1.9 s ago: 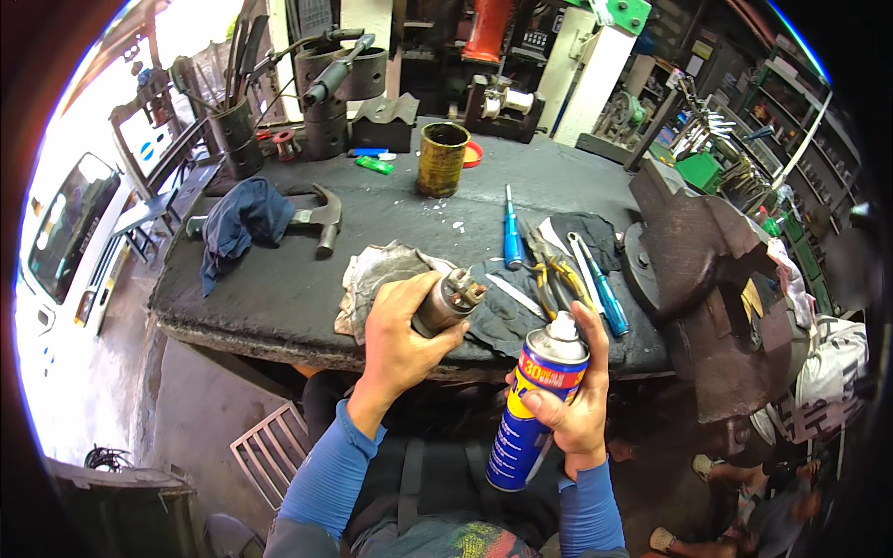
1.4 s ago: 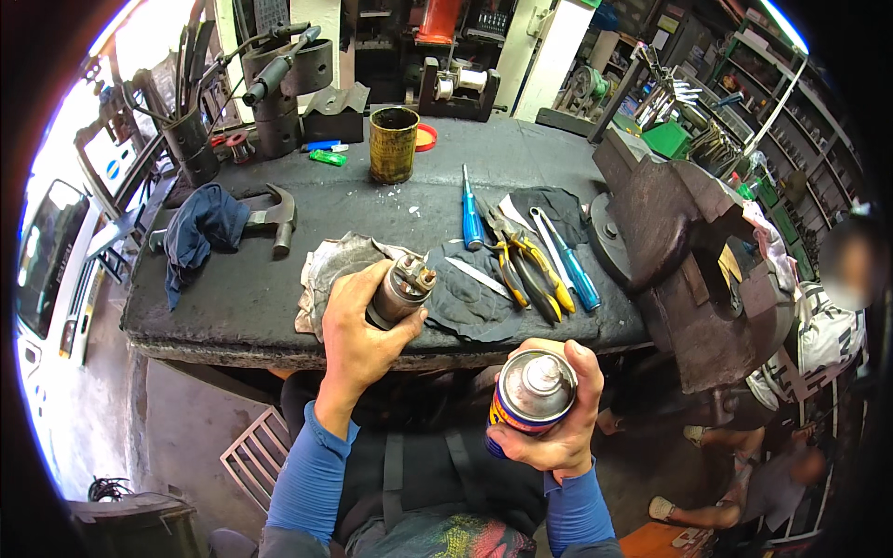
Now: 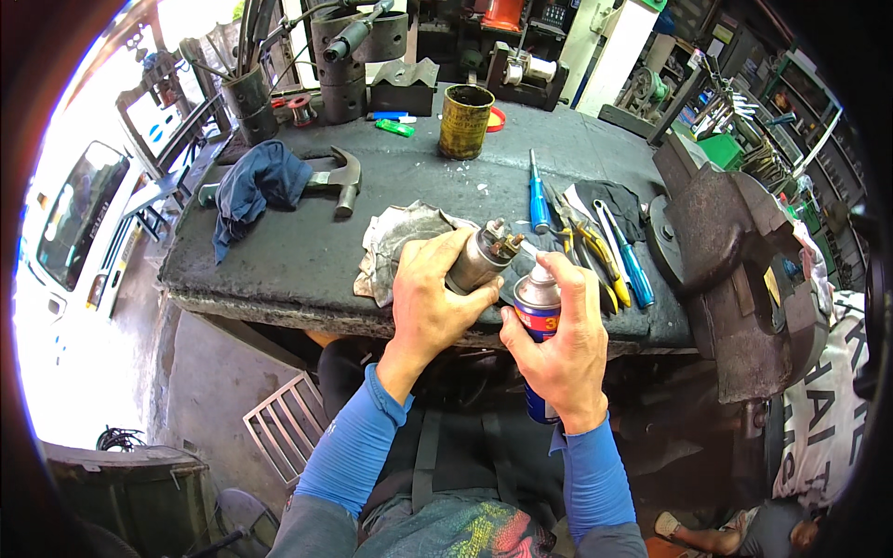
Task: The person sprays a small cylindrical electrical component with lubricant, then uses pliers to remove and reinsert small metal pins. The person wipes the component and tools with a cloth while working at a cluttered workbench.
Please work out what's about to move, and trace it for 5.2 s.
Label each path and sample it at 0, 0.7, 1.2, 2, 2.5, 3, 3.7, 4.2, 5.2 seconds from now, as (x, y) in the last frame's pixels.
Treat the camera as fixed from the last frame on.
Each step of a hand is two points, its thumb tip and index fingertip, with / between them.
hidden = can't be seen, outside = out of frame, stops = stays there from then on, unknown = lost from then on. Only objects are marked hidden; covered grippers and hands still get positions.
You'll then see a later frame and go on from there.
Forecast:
cylindrical metal solenoid: (481, 258) (482, 257) (484, 257) (481, 257) (482, 258) (465, 255) (467, 252) (464, 255) (456, 267)
blue WD-40 spray can: (541, 335) (535, 335) (526, 325) (522, 326) (521, 326) (519, 338) (513, 334) (516, 330) (676, 170)
left hand: (493, 283)/(474, 233) (494, 286)/(475, 233) (497, 283)/(474, 230) (496, 284)/(472, 231) (497, 284)/(472, 231) (490, 288)/(463, 228) (489, 288)/(466, 227) (486, 288)/(459, 230) (472, 297)/(452, 246)
right hand: (513, 314)/(544, 253) (506, 311)/(537, 248) (500, 298)/(528, 230) (494, 298)/(522, 233) (494, 302)/(521, 233) (490, 321)/(519, 250) (485, 312)/(517, 241) (486, 305)/(518, 236) (669, 128)/(728, 106)

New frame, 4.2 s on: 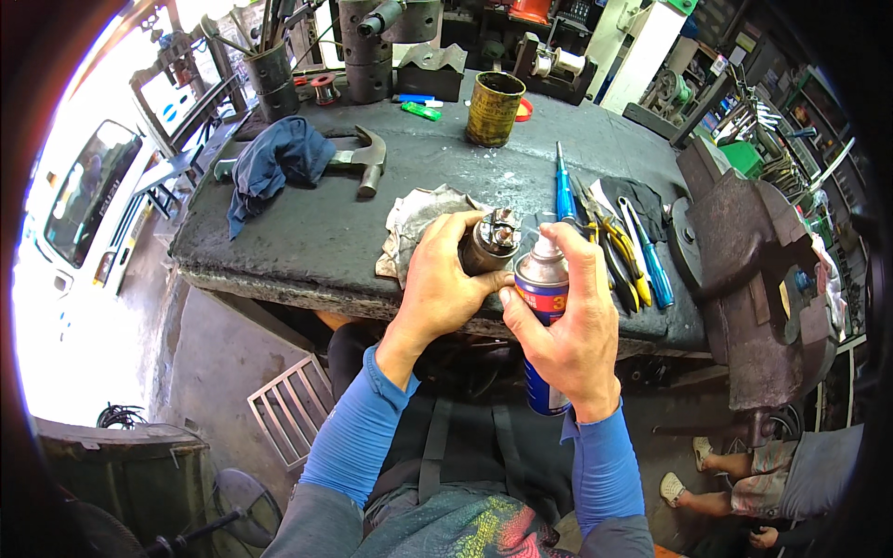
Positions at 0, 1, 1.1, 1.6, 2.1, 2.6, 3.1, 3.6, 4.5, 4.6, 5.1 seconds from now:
cylindrical metal solenoid: (490, 243) (490, 250) (496, 248) (497, 245) (486, 218) (424, 182) (410, 189) (482, 236) (596, 217) stops
blue WD-40 spray can: (544, 321) (696, 176) (697, 172) (628, 132) (631, 126) stops
yellow-black long-nose pliers: (593, 227) (593, 227) (593, 227) (593, 227) (593, 227) (593, 227) (593, 227) (593, 227) (593, 227) (593, 227) (642, 167)
stained white rag: (424, 226) (424, 226) (424, 226) (424, 226) (424, 226) (437, 247) (419, 263) (450, 265) stops
left hand: (510, 277)/(485, 217) (495, 286)/(477, 233) (498, 290)/(478, 235) (501, 292)/(480, 237) (495, 262)/(474, 223) (434, 212)/(415, 181) (408, 212)/(394, 184) (480, 274)/(459, 236) (612, 308)/(617, 269) (618, 293)/(632, 252) (643, 181)/(645, 170)
right hand: (512, 294)/(550, 226) (698, 131)/(755, 115) (690, 126)/(746, 111) (618, 98)/(674, 88) (548, 300)/(545, 275) (489, 291)/(487, 273) (484, 287)/(479, 274) (631, 283)/(647, 265) (630, 295)/(642, 292) (637, 288)/(650, 285) (621, 289)/(637, 284)

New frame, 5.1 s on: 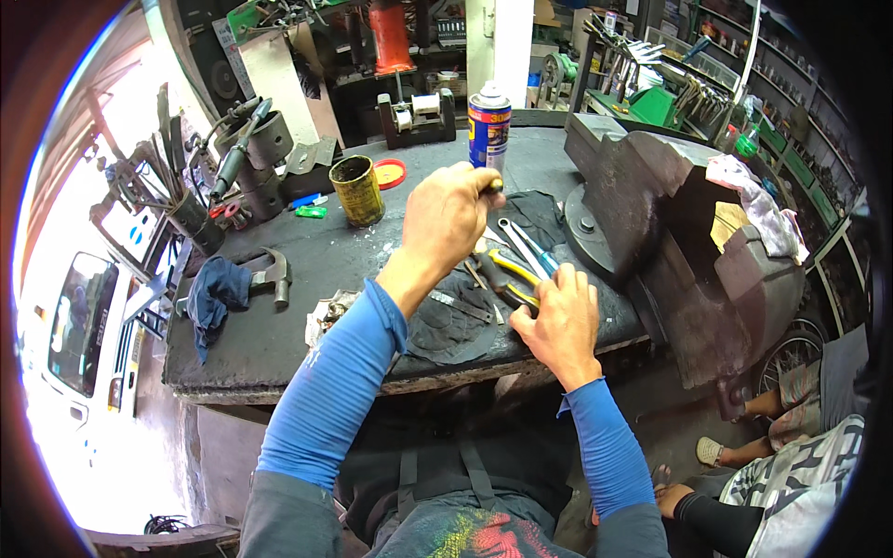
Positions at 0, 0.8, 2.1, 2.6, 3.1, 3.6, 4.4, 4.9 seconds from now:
cylindrical metal solenoid: (335, 310) hidden (364, 330) (372, 337) (382, 349) (408, 363) (415, 361) (375, 357)
yellow-black combination pliers: (502, 272) (502, 254) (514, 254) (501, 317) (455, 343) (471, 356) (486, 353) (550, 266)
yellow-black long-nose pliers: (493, 188) (473, 222) stops
left hand: (499, 202)/(498, 190) (457, 183)/(454, 136) (380, 351)/(348, 314) (393, 344)/(357, 319) (387, 357)/(367, 324) (397, 367)/(379, 329) (396, 367)/(380, 326) (390, 361)/(349, 319)
right hand: (525, 309)/(542, 297) (492, 278)/(497, 279) (524, 282)/(542, 274) (497, 349)/(515, 355) (498, 366)/(467, 337) (499, 373)/(478, 346) (504, 370)/(487, 345) (556, 312)/(556, 281)

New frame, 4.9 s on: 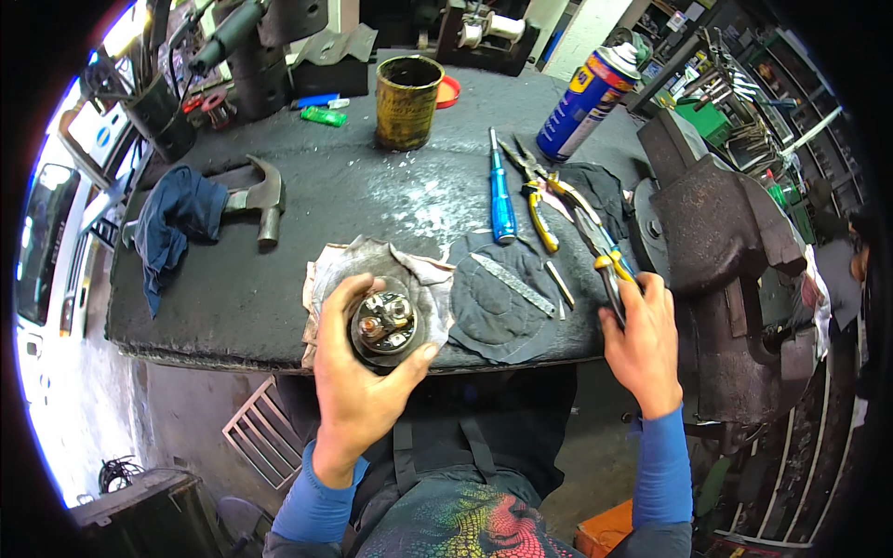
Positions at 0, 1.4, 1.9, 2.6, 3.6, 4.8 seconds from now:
cylindrical metal solenoid: (386, 325) (385, 319) (402, 311) (382, 335) stops
yellow-black long-nose pliers: (539, 184) (539, 184) (543, 187) (562, 147) (147, 271) (142, 370)
blue cloth: (179, 218) (179, 218) (179, 218) (164, 215) (174, 323) (191, 412)
left hand: (425, 348)/(375, 284) (421, 344)/(379, 292) (436, 332)/(382, 279) (132, 201)/(126, 211) (120, 307)/(152, 286) (134, 399)/(135, 393)
right hand: (607, 316)/(619, 284) (585, 247)/(596, 245) (567, 183)/(573, 169) (603, 164)/(615, 162) (220, 297)/(216, 279) (180, 418)/(183, 376)

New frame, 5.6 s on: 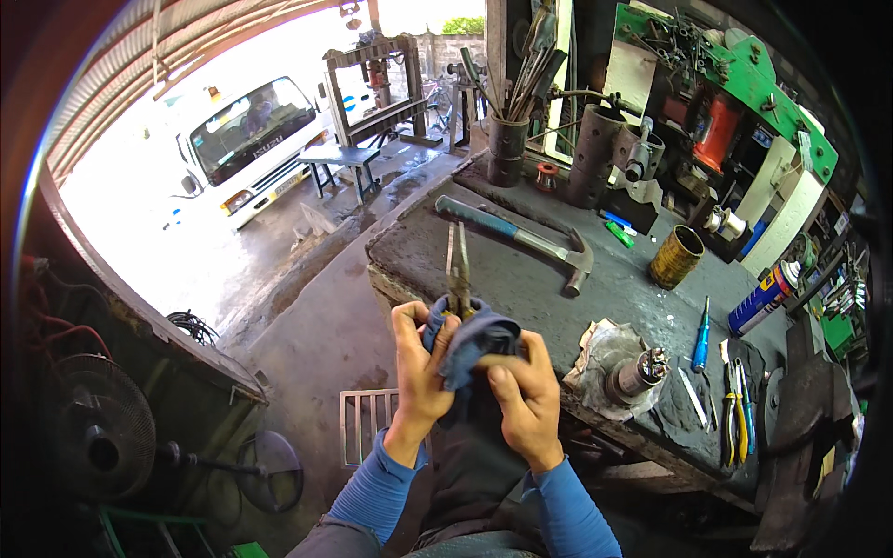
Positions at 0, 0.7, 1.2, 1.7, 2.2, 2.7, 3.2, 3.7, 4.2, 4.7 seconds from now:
yellow-black long-nose pliers: (459, 304) (481, 310) (483, 300) (484, 314) (484, 317) (493, 340) (461, 320) (497, 348) (474, 358) (470, 362)
blue cloth: (474, 346) (477, 366) (487, 335) (500, 346) (496, 375) (508, 371) (491, 405) (493, 411) (470, 403) (465, 410)
left hand: (459, 323)/(434, 315) (463, 323)/(449, 323) (477, 350)/(452, 323) (482, 349)/(464, 348) (470, 349)/(458, 336) (482, 370)/(468, 363) (447, 338)/(448, 347) (491, 392)/(492, 373) (468, 373)/(455, 353) (456, 381)/(455, 375)
right hand: (482, 374)/(491, 360) (486, 353)/(496, 326) (498, 327)/(504, 313) (498, 361)/(514, 319) (506, 342)/(487, 334) (492, 365)/(497, 340) (519, 399)/(521, 370) (495, 368)/(490, 364) (490, 380)/(494, 364) (482, 387)/(485, 373)

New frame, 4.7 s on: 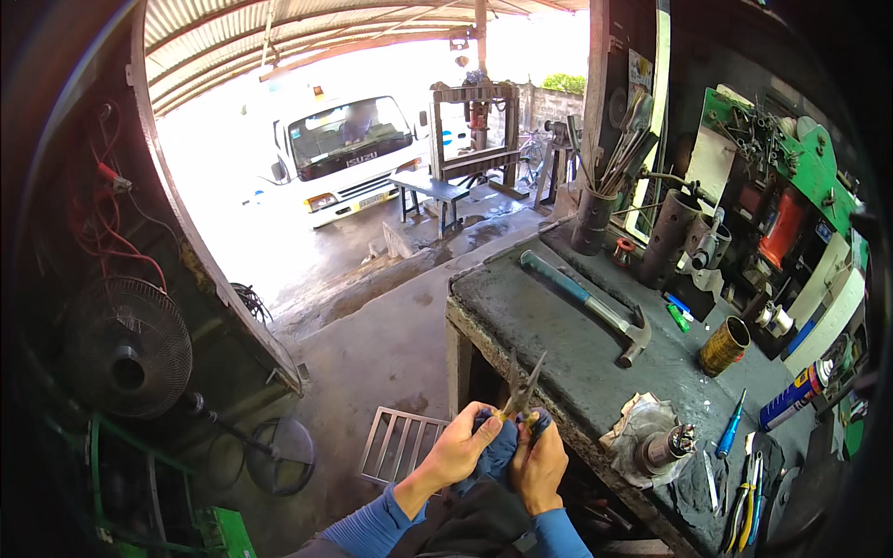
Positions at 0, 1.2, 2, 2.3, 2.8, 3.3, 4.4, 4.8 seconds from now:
cylindrical metal solenoid: (666, 448) (666, 448) (666, 448) (661, 440) (661, 453) (660, 468) stops
yellow-black long-nose pliers: (519, 405) (531, 407) (671, 520) (654, 546) (672, 529) (671, 535) (664, 544) (666, 542)
blue cloth: (500, 449) (507, 477) (563, 356) (578, 347) stops
left hand: (503, 417)/(501, 414) (510, 407)/(517, 410) (572, 308)/(552, 275) (653, 467)/(669, 413) (662, 474)/(674, 441) (663, 481)/(675, 452) stops
right hand: (523, 430)/(529, 418) (527, 431)/(523, 439) (678, 541)/(649, 505) outside/(632, 557) outside/(670, 546) outside/(676, 550) outside outside

